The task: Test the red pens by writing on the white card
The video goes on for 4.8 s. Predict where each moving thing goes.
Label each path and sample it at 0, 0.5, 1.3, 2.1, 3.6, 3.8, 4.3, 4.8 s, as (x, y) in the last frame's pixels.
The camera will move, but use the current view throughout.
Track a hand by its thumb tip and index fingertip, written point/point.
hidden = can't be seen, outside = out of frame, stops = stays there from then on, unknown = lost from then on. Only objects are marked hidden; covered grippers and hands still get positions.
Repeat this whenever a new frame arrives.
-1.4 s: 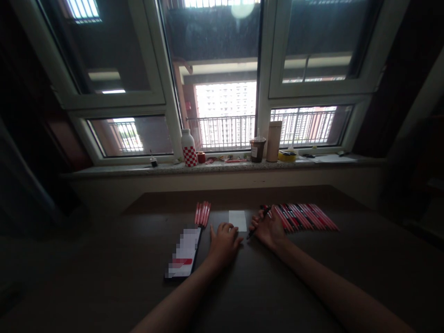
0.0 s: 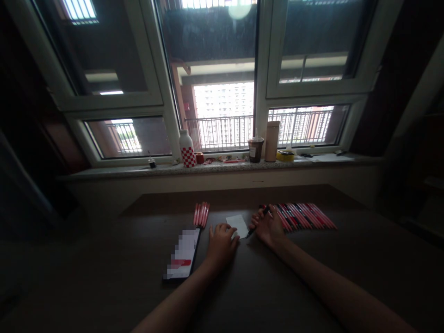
white card: (237, 226) (238, 227) (242, 232) (243, 236) stops
right hand: (270, 204)/(264, 217) (255, 213)/(256, 210) (249, 217)/(245, 218) (245, 228)/(244, 229) (246, 227)/(245, 228) stops

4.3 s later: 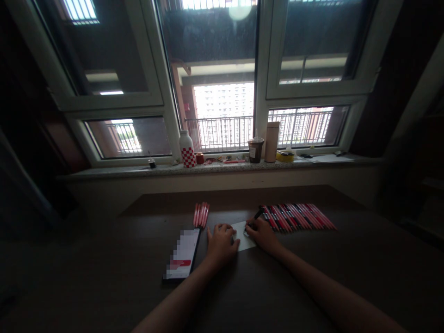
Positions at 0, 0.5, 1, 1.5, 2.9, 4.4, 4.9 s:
white card: (243, 236) (243, 236) (242, 232) (240, 229) (233, 221) stops
black pen: (255, 220) (255, 219) (257, 217) (259, 216) (250, 223) (247, 217) (238, 229)
left hand: (238, 240)/(237, 234) (239, 240)/(237, 234) (238, 240)/(237, 228) (236, 238)/(238, 235) (235, 234)/(234, 228) (230, 228)/(228, 216) (231, 230)/(234, 226)
right hand: (248, 227)/(246, 227) (248, 226)/(247, 226) (249, 219)/(246, 222) (252, 217)/(251, 218) (248, 226)/(257, 203) (251, 224)/(244, 215) (248, 231)/(237, 228)

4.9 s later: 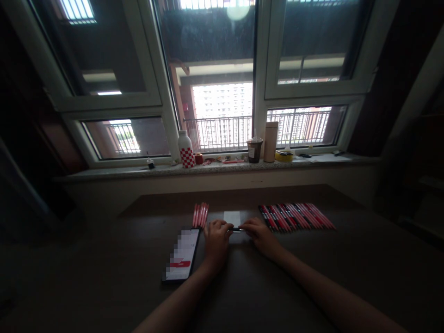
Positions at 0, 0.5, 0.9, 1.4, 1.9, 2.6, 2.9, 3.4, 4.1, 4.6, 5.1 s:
black pen: (237, 229) (237, 230) (237, 230) (254, 215) (259, 215) (260, 215) stops
left hand: (231, 230)/(234, 227) (227, 229)/(231, 227) (228, 229)/(231, 225) (235, 237)/(235, 230) (238, 239)/(239, 233) (238, 239)/(239, 233) (238, 239)/(239, 233) (238, 240)/(239, 233) (238, 239)/(239, 233) (237, 238)/(238, 231) (226, 229)/(217, 220)
right hand: (247, 231)/(236, 229) (249, 232)/(244, 229) (250, 232)/(245, 229) (261, 221)/(259, 219) (263, 222)/(261, 219) (265, 221)/(263, 219) (263, 221)/(261, 218) (265, 223)/(257, 219) (266, 221)/(260, 218) (264, 220)/(259, 218) (247, 231)/(241, 229)

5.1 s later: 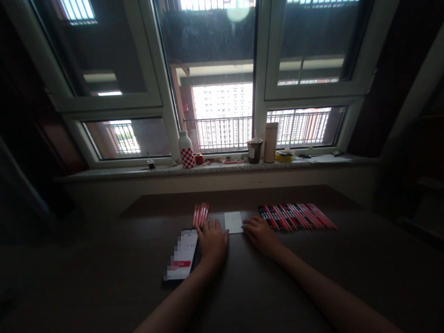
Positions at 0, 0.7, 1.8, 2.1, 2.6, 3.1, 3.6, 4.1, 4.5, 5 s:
red pen: (206, 214) (208, 214) (211, 215) (212, 214) (215, 215) (221, 215) (233, 218) (236, 227) stops
left hand: (227, 229)/(217, 220) (226, 228)/(215, 218) (225, 228)/(216, 219) (224, 228)/(217, 222) (220, 228)/(218, 222) (218, 224)/(219, 217) (221, 225)/(225, 222) (229, 230)/(233, 227) (230, 232)/(232, 230) (229, 232)/(234, 232)
right hand: (247, 231)/(241, 229) (245, 234)/(239, 231) (244, 233)/(238, 229) (244, 233)/(237, 226) (244, 233)/(238, 228) (243, 233)/(238, 226) (246, 228)/(239, 218) (246, 229)/(241, 226) stops

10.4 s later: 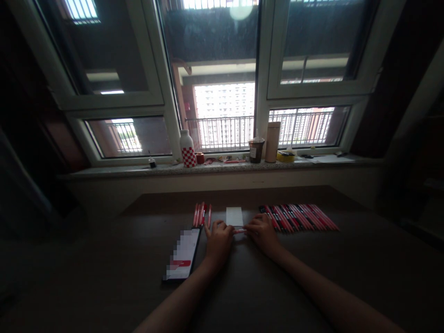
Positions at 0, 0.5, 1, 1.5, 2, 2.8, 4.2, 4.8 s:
right hand: (245, 231)/(242, 229) (245, 231)/(241, 229) (245, 231)/(242, 228) (245, 231)/(241, 227) (246, 231)/(242, 228) (246, 229)/(242, 226) (250, 223)/(249, 222) (247, 223)/(247, 223)

